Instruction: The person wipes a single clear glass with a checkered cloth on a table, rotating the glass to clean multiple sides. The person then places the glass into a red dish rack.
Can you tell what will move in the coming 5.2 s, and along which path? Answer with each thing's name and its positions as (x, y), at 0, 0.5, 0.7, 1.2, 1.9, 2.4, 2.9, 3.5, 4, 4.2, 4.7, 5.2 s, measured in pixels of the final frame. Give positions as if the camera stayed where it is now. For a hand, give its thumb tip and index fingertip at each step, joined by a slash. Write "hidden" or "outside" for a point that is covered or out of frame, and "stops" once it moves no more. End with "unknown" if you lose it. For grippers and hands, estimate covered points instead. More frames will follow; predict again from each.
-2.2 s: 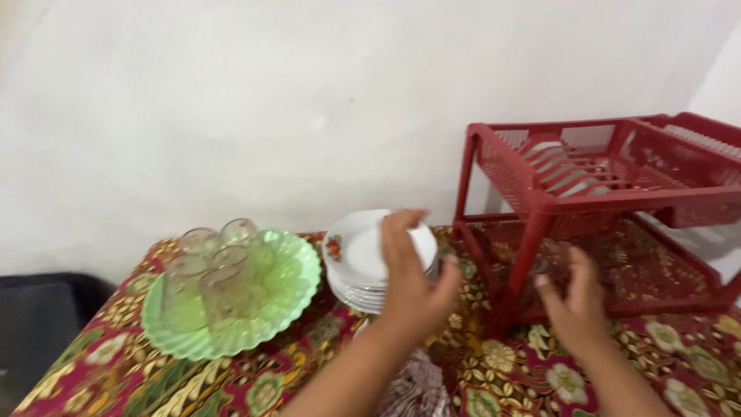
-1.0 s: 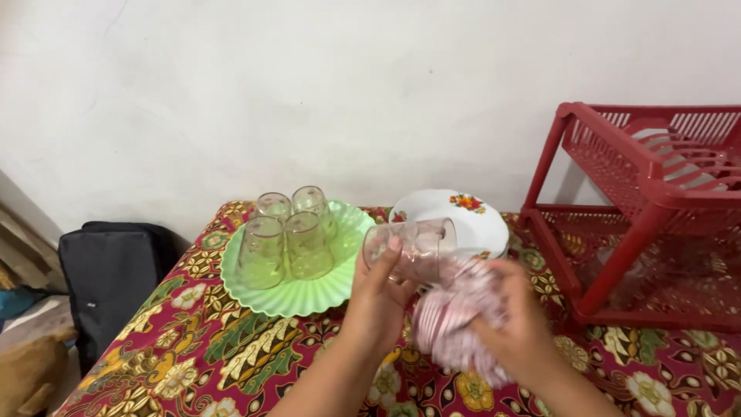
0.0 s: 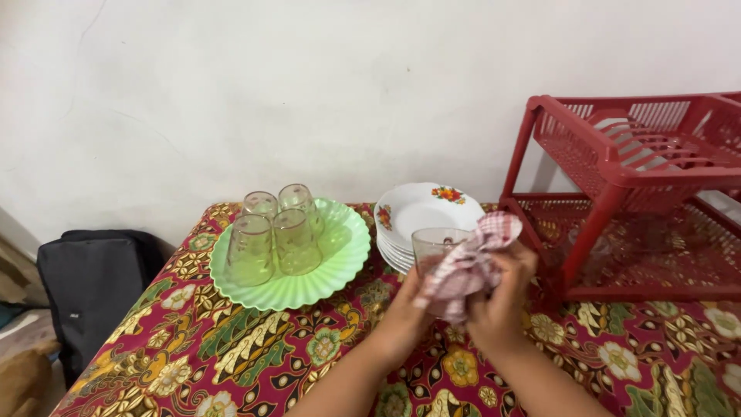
clear glass mug: (439, 266) (437, 273) (414, 264) (418, 264) (428, 280) (424, 271) (433, 278) (415, 280) (405, 285) (426, 299) (430, 305) (407, 281)
red and white checkered cloth: (471, 266) (438, 291) (409, 322) (431, 302) (464, 294) (437, 288) (391, 324) (439, 319) (401, 312) (443, 308) (437, 303) (433, 301)
left hand: (440, 275)/(453, 258) (420, 258)/(459, 233) (374, 264)/(417, 249) (383, 248)/(421, 242) (447, 308)/(431, 257) (412, 275)/(440, 268) (416, 280)/(430, 268) (380, 260)/(433, 267) (370, 250)/(395, 260) (412, 270)/(410, 281) (400, 269)/(405, 282) (377, 262)/(387, 274)
right hand: (470, 266)/(491, 252) (445, 294)/(458, 275) (424, 322)/(418, 320) (432, 311)/(422, 304) (467, 280)/(480, 252) (446, 300)/(461, 268) (421, 324)/(430, 293) (432, 332)/(437, 324) (432, 349)/(407, 283) (426, 373)/(450, 344) (449, 320)/(424, 322) (426, 331)/(430, 322)

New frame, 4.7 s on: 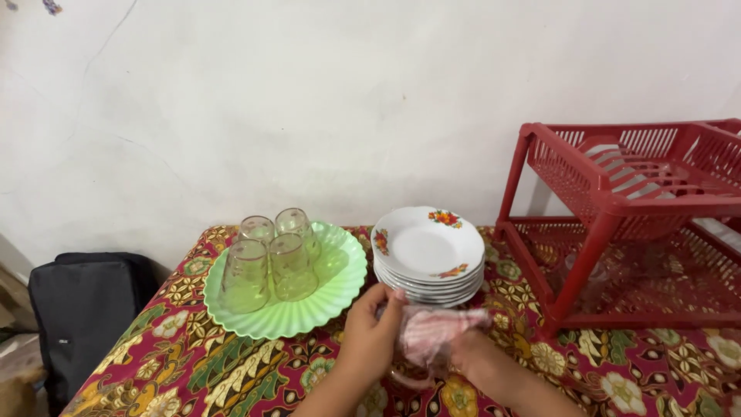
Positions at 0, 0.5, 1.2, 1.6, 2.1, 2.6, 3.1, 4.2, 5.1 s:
clear glass mug: (431, 336) (408, 311) (443, 322) (465, 319) (458, 305) (471, 319) (433, 279) (436, 315) (430, 322)
red and white checkered cloth: (438, 332) (434, 331) (466, 333) (499, 300) (511, 314) (507, 302) (430, 335) (494, 295) (498, 323)
left hand: (401, 296)/(406, 310) (377, 290)/(387, 301) (407, 296)/(455, 318) (459, 361)/(445, 299) (423, 311)/(444, 299) (441, 357)/(450, 307) (429, 330)/(404, 290) (428, 337)/(446, 299) (447, 339)/(434, 294)
right hand: (450, 350)/(425, 352) (427, 362)/(431, 352) (466, 367)/(480, 379) (503, 284)/(498, 265) (497, 310)/(501, 287) (501, 283)/(502, 276) (409, 386)/(400, 379) (474, 315)/(491, 310) (476, 296)/(478, 302)

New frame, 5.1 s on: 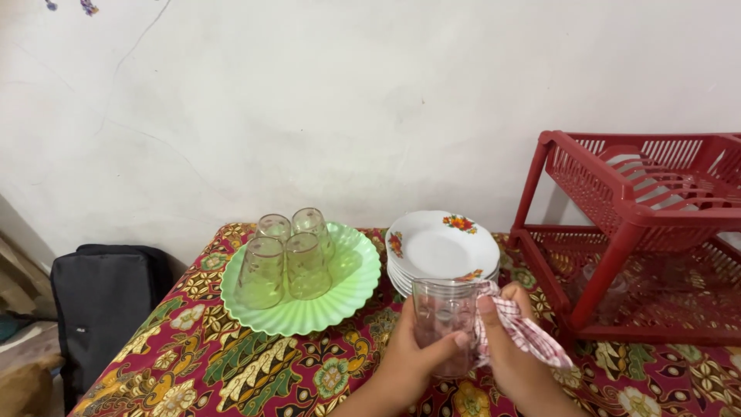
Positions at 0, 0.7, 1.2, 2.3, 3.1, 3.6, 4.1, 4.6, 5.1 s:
clear glass mug: (445, 324) (444, 329) (438, 326) (427, 333) (454, 346) (449, 332) (431, 299) (430, 288) (435, 296)
red and white checkered cloth: (513, 328) (498, 321) (490, 325) (450, 350) (511, 331) (505, 332) (480, 321) (448, 332) (459, 332)
left hand: (461, 342)/(449, 297) (420, 304)/(465, 325) (400, 293)/(449, 289) (406, 306)/(450, 301) (441, 321)/(454, 313) (419, 296)/(464, 307) (425, 303)/(451, 302) (410, 296)/(450, 304) (411, 305)/(442, 298)
right hand: (491, 300)/(492, 307) (485, 322)/(484, 305) (478, 316)/(484, 297) (448, 351)/(449, 342) (494, 323)/(512, 315) (471, 329)/(510, 313) (470, 339)/(475, 339) (441, 364)/(440, 356) (447, 362)/(445, 351)

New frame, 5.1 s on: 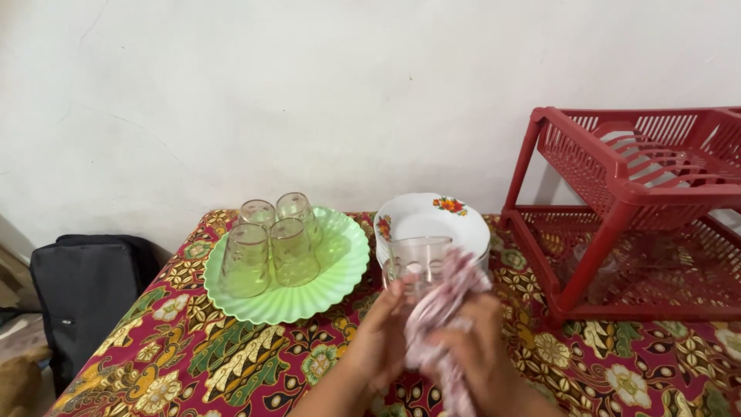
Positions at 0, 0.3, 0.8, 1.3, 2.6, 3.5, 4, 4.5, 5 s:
clear glass mug: (421, 278) (456, 312) (452, 306) (458, 303) (456, 302) (466, 297) (450, 287) (467, 303) (429, 288)
red and white checkered cloth: (446, 313) (519, 300) (505, 294) (509, 289) (503, 293) (518, 298) (498, 324) (517, 294) (490, 283)
left hand: (397, 287)/(428, 279) (422, 300)/(460, 298) (419, 287)/(450, 276) (448, 317)/(435, 278) (455, 329)/(479, 313) (449, 340)/(466, 335) (411, 280)/(426, 278) (464, 333)/(444, 283) (408, 293)/(406, 256)
right hand: (433, 344)/(431, 332) (496, 309)/(506, 288) (480, 313)/(499, 303) (449, 326)/(466, 317) (498, 269)/(468, 274) (487, 277)/(485, 229) (479, 310)/(489, 274) (491, 268)/(488, 228) (494, 319)/(478, 289)

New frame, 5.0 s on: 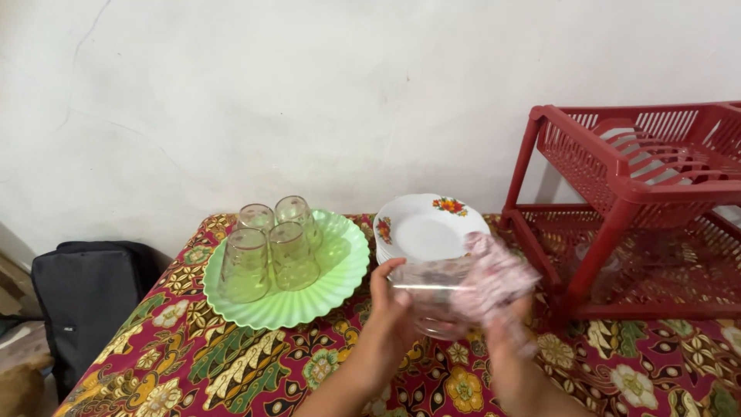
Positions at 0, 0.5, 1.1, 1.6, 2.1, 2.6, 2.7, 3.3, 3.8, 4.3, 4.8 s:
clear glass mug: (431, 290) (447, 325) (451, 284) (447, 279) (434, 271) (440, 294) (442, 295) (436, 311) (430, 304) (440, 308) (430, 305)
red and white checkered cloth: (492, 284) (451, 325) (428, 315) (397, 320) (433, 324) (493, 297) (498, 289) (486, 276) (479, 273) (484, 282) (469, 291)
left hand: (409, 295)/(407, 258) (422, 306)/(425, 269) (449, 351)/(433, 285) (451, 339)/(423, 289) (433, 318)/(408, 301) (452, 332)/(423, 266) (443, 323)/(424, 267) (408, 290)/(453, 287) (386, 276)/(434, 262) (412, 300)/(449, 278) (416, 301)/(435, 278)
right hand: (496, 319)/(480, 290) (515, 355)/(418, 302) (439, 347)/(435, 327) (410, 377)/(400, 358) (433, 363)/(441, 342) (505, 281)/(502, 266) (515, 268)/(508, 254) (468, 307)/(470, 286) (454, 314)/(463, 287) (459, 319)/(465, 303) (452, 325)/(462, 306)

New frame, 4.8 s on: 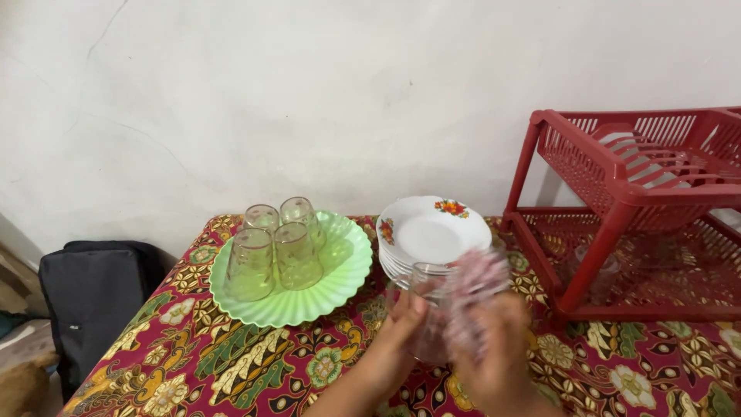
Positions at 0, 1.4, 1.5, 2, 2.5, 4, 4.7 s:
clear glass mug: (434, 309) (435, 310) (432, 298) (421, 299) (423, 299) (432, 331) (443, 328)
red and white checkered cloth: (472, 295) (481, 296) (410, 339) (439, 324) (389, 350) (435, 328) (459, 335)
left hand: (420, 306)/(439, 283) (406, 293)/(452, 301) (396, 290)/(447, 293) (384, 289)/(447, 295) (389, 291)/(429, 285) (427, 331)/(425, 310) (427, 313)/(419, 304)
right hand: (456, 330)/(466, 311) (466, 330)/(467, 324) (412, 363)/(396, 364) (437, 352)/(441, 346) (474, 321)/(482, 308) (436, 371)/(402, 347) (449, 354)/(439, 336)

